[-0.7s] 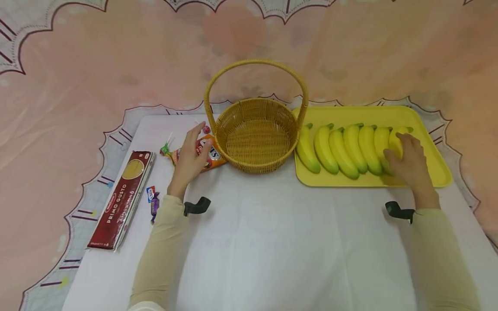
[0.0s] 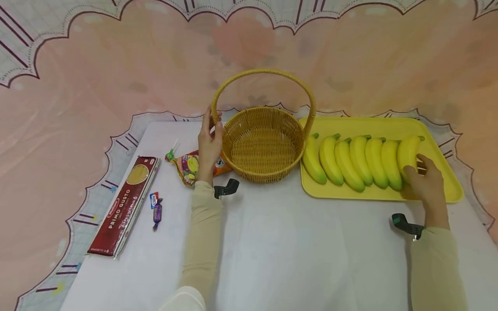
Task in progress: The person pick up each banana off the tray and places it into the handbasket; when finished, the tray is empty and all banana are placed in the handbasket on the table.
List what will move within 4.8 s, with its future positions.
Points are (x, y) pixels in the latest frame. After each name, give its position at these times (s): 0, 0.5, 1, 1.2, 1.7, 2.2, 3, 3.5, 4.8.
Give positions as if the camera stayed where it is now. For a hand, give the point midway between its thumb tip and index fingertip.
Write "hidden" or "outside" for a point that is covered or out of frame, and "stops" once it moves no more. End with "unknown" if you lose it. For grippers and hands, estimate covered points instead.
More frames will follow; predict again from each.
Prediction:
yellow banana: (407, 156) (357, 158) (307, 159) (305, 160) (264, 143) (238, 152) stops
yellow banana: (391, 162) (391, 162) (391, 162) (391, 162) (391, 162) (391, 162) (391, 162) (390, 160) (322, 161)
right hand: (406, 160) (357, 164) (307, 166) (303, 166) (266, 151) (238, 157) (339, 148) (392, 157) (325, 162)

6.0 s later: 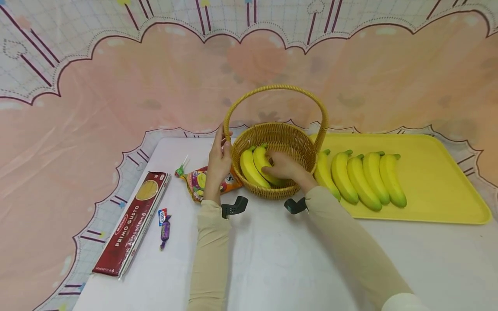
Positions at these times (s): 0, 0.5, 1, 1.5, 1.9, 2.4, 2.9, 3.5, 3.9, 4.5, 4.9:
yellow banana: (391, 179) (391, 179) (391, 179) (390, 172) (391, 176) (364, 178) (339, 174) (318, 172) (289, 153) (279, 157) (282, 156)
right hand: (259, 160) (276, 156) (338, 166) (386, 182) (391, 185) (368, 189) (333, 187) (316, 186) (287, 162) (276, 164) (298, 157)

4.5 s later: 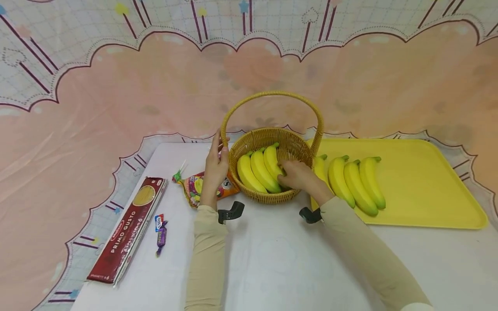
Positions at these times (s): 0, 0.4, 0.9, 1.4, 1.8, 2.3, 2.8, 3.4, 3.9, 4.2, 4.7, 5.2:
yellow banana: (371, 181) (371, 181) (371, 181) (367, 173) (366, 173) (340, 177) (307, 177) (262, 165) (241, 166) (244, 170) stops
yellow banana: (358, 187) (358, 187) (358, 187) (358, 187) (358, 187) (358, 187) (358, 187) (358, 187) (358, 187) (358, 187) (358, 187) (350, 178)
right hand: (273, 170) (295, 162) (351, 170) (366, 178) (366, 178) (345, 184) (312, 185) (260, 168) (241, 172) (244, 169) (286, 168) (341, 180)

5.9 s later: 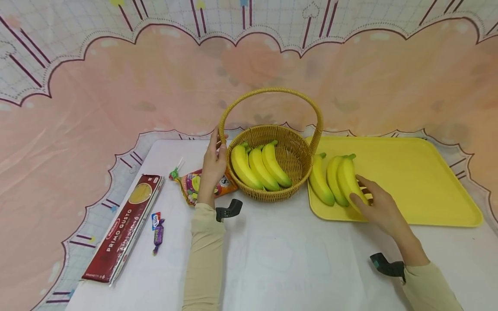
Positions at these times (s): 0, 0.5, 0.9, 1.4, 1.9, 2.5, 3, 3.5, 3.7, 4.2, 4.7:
yellow banana: (349, 182) (316, 180) (290, 171) (263, 159) (254, 160) (256, 164) stops
yellow banana: (334, 179) (334, 179) (334, 179) (334, 179) (334, 179) (334, 179) (336, 173) (336, 178) (336, 181) (322, 188) (291, 167)
right hand: (348, 186) (317, 187) (291, 175) (261, 159) (252, 160) (308, 165) (331, 177) (334, 181) (334, 185) (323, 196) (290, 172)

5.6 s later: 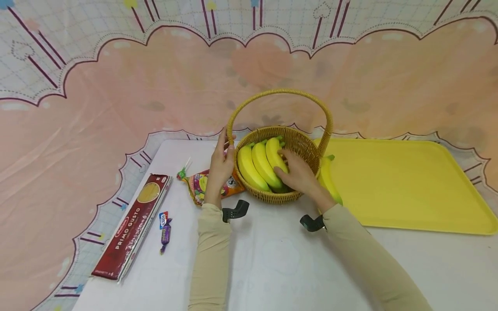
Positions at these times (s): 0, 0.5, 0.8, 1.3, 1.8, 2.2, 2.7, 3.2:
yellow banana: (328, 177) (328, 177) (328, 177) (330, 175) (343, 186) (340, 181) (311, 145) (295, 149)
right hand: (272, 159) (304, 161) (322, 175) (322, 178) (341, 189) (339, 188) (304, 152) (290, 150)

